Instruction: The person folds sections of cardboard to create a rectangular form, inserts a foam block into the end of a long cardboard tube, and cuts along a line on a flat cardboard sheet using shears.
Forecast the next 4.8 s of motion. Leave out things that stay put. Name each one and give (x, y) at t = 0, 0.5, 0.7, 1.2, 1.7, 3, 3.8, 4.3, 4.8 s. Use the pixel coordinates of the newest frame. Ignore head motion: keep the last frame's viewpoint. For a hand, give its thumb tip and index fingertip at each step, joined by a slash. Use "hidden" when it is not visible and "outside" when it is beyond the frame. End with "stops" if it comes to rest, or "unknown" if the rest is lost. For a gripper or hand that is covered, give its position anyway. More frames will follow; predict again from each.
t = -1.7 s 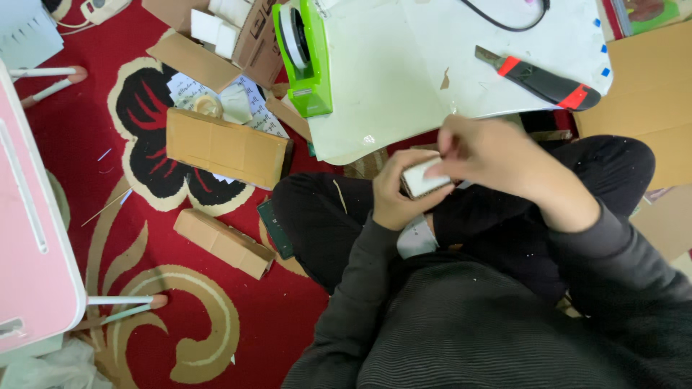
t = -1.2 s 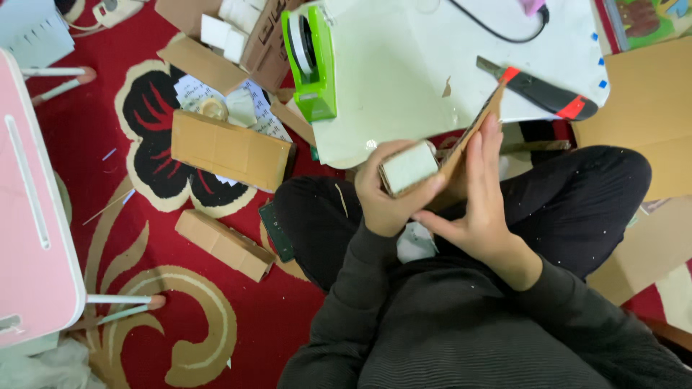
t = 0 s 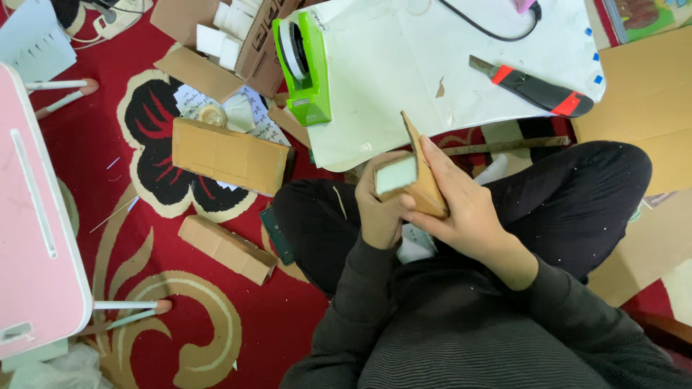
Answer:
creased brown cardboard sheet: (424, 178) (443, 184) (445, 196) (444, 206) (445, 188) (440, 176) (454, 176) (443, 175) (429, 179)
white foam block: (396, 175) (440, 225) (417, 224) (421, 234) (393, 216) (437, 200) (438, 191) (416, 193) (366, 142)
left hand: (420, 201)/(401, 158) (466, 258)/(439, 192) (448, 248)/(419, 201) (451, 260)/(428, 211) (421, 239)/(399, 195) (462, 215)/(435, 182) (451, 211)/(436, 173) (440, 223)/(419, 170) (352, 144)/(375, 130)
right hand: (406, 208)/(424, 144) (427, 235)/(445, 173) (417, 244)/(449, 173) (419, 253)/(444, 171) (416, 238)/(427, 208) (449, 205)/(457, 171) (457, 209)/(454, 175) (426, 208)/(444, 166) (401, 207)/(412, 143)

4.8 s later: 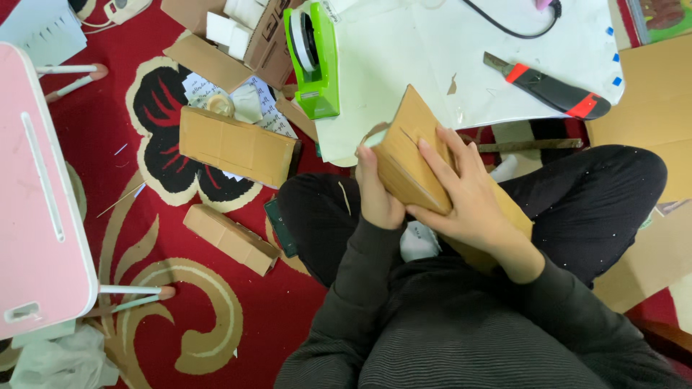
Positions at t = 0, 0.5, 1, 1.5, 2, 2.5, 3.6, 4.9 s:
creased brown cardboard sheet: (438, 178) (447, 189) (441, 178) (444, 182) (440, 179) (438, 184) (436, 184) (438, 170)
white foam block: (375, 138) (396, 148) (419, 158) (415, 171) (412, 152) (410, 164) (404, 163) (404, 129)
left hand: (360, 140)/(384, 127) (364, 109)/(400, 100) (404, 198)/(432, 135) (401, 199)/(432, 151) (392, 171)/(429, 135) (391, 188)/(430, 148) (383, 186)/(425, 148) (391, 135)/(410, 108)
right hand: (408, 206)/(422, 142) (432, 180)/(428, 131) (438, 190)/(452, 171) (437, 196)/(449, 183) (433, 193)/(446, 176) (433, 198)/(445, 184) (430, 197)/(440, 184) (464, 104)/(452, 103)

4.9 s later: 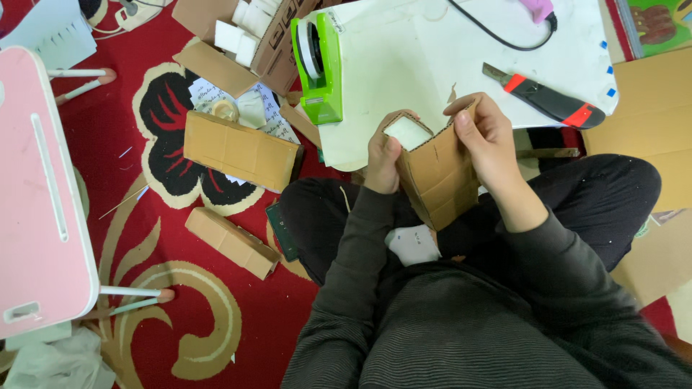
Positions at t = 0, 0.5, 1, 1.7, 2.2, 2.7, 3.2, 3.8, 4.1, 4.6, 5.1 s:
creased brown cardboard sheet: (439, 173) (439, 171) (447, 168) (496, 176) (556, 154) (451, 51) (381, 71) (379, 92) (356, 100) (352, 113) (400, 91)
white foam block: (407, 133) (400, 129) (395, 92) (389, 54) (313, 152) (313, 152) (313, 152) (313, 152) hidden hidden hidden
green-handled scissors: hidden hidden hidden hidden hidden hidden (501, 99) (563, 105) (601, 105) (586, 97) (495, 177)
left hand: (395, 138)/(413, 113) (396, 137)/(393, 113) (370, 72)/(415, 61) (395, 54)/(385, 37) (472, 123)/(459, 61) (367, 138)/(358, 132) (372, 200)/(367, 179) (378, 211)/(366, 188) (368, 212)/(355, 188) (364, 196)/(349, 197) (457, 221)/(459, 193)
right hand: (466, 110)/(454, 109) (452, 148)/(448, 133) (479, 61)/(476, 58) (532, 78)/(531, 77) (445, 124)/(459, 97) outside (505, 107)/(504, 90) (552, 108)/(564, 108) (632, 124)/(648, 116) (588, 143)/(604, 132) (533, 179)/(537, 163)

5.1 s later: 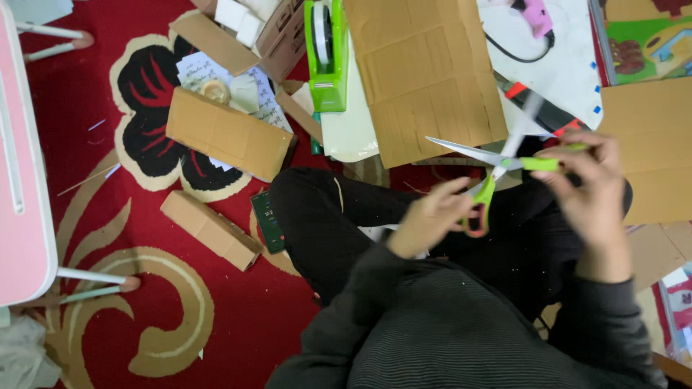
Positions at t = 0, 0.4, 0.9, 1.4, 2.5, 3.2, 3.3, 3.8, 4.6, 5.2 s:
creased brown cardboard sheet: (424, 65) (424, 65) (424, 65) (439, 66) (453, 82) (452, 83) (453, 83) (452, 81) (449, 86) (451, 87)
green-handled scissors: (504, 164) (494, 157) (498, 180) (462, 229) (454, 207) stops
left hand: (465, 203)/(465, 179) (481, 192)/(481, 168) (478, 201)/(478, 182) (407, 150)/(406, 155) (434, 175)/(426, 173) (431, 175)/(425, 174) (431, 175)/(425, 173) (429, 176)/(424, 174) (429, 148)/(410, 139) (431, 157)/(412, 138)
right hand: (537, 170)/(544, 154) (505, 189)/(510, 170) (474, 224)/(469, 209) (473, 251)/(450, 256) (458, 226)/(436, 230) (452, 226)/(442, 234) (450, 227)/(442, 236) (448, 230)/(447, 240) (452, 233)/(448, 242) (448, 236)/(442, 237)

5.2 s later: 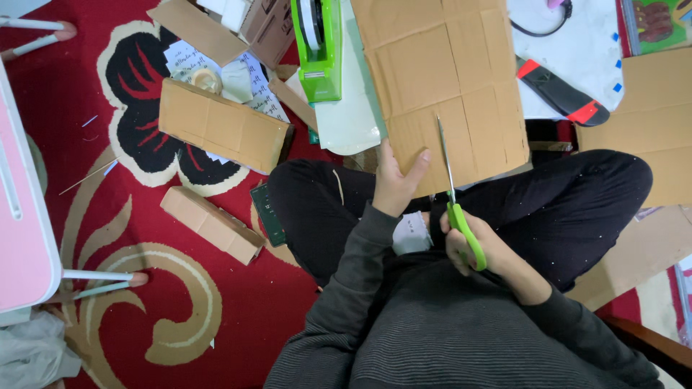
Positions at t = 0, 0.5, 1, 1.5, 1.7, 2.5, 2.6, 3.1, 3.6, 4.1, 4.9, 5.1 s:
creased brown cardboard sheet: (441, 78) (443, 80) (441, 84) (453, 90) (451, 91) (431, 101) (432, 103) (430, 105) (424, 106) (466, 116) (435, 114) (430, 117)
green-handled scissors: (453, 200) (456, 202) (450, 207) (454, 203) (453, 206) (456, 219) (461, 222) (460, 223) (455, 218) (450, 218) (455, 216) (461, 218)
left hand: (425, 152)/(404, 131) (432, 154)/(408, 131) (427, 159)/(409, 144) (438, 169)/(421, 156) (436, 172)/(418, 160) (416, 120)/(386, 106) (413, 118)/(380, 103) (410, 127)/(381, 107) (404, 123)/(373, 106) (409, 129)/(388, 110) (407, 145)/(388, 134) (411, 149)/(390, 135)
right hand: (448, 232)/(442, 232) (455, 238)/(442, 234) (442, 236)/(440, 242) (446, 230)/(440, 239) (441, 233)/(440, 242) (464, 245)/(440, 249) (491, 246)/(443, 261) (479, 239)/(446, 264) (472, 242)/(445, 254) (440, 249)/(438, 258) (455, 243)/(457, 260) (460, 249)/(468, 270)

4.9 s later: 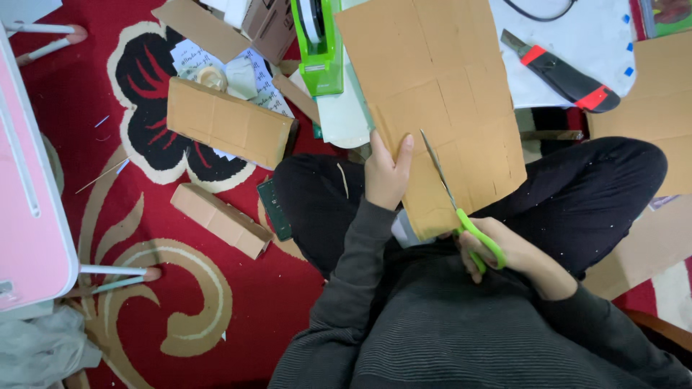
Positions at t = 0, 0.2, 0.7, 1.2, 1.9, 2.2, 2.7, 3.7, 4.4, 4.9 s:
creased brown cardboard sheet: (435, 106) (429, 109) (459, 106) (456, 115) (454, 112) (452, 111) (452, 112) (460, 120) (469, 120) (476, 124)
left hand: (406, 138)/(388, 128) (411, 142)/(390, 129) (418, 144)/(399, 125) (415, 139)/(403, 123) (416, 147)/(401, 127) (415, 145)/(401, 127) (418, 147)/(403, 128) (424, 160)/(408, 141) (426, 160)/(412, 143) (427, 170)/(416, 152)
right hand: (457, 235)/(459, 253) (461, 242)/(470, 263) (443, 240)/(448, 243) (448, 242)/(443, 247) (440, 245)/(433, 232) (439, 243)/(433, 232) (441, 244)/(436, 234) (441, 249)/(437, 237) (441, 247)/(436, 229) (436, 249)/(433, 222)

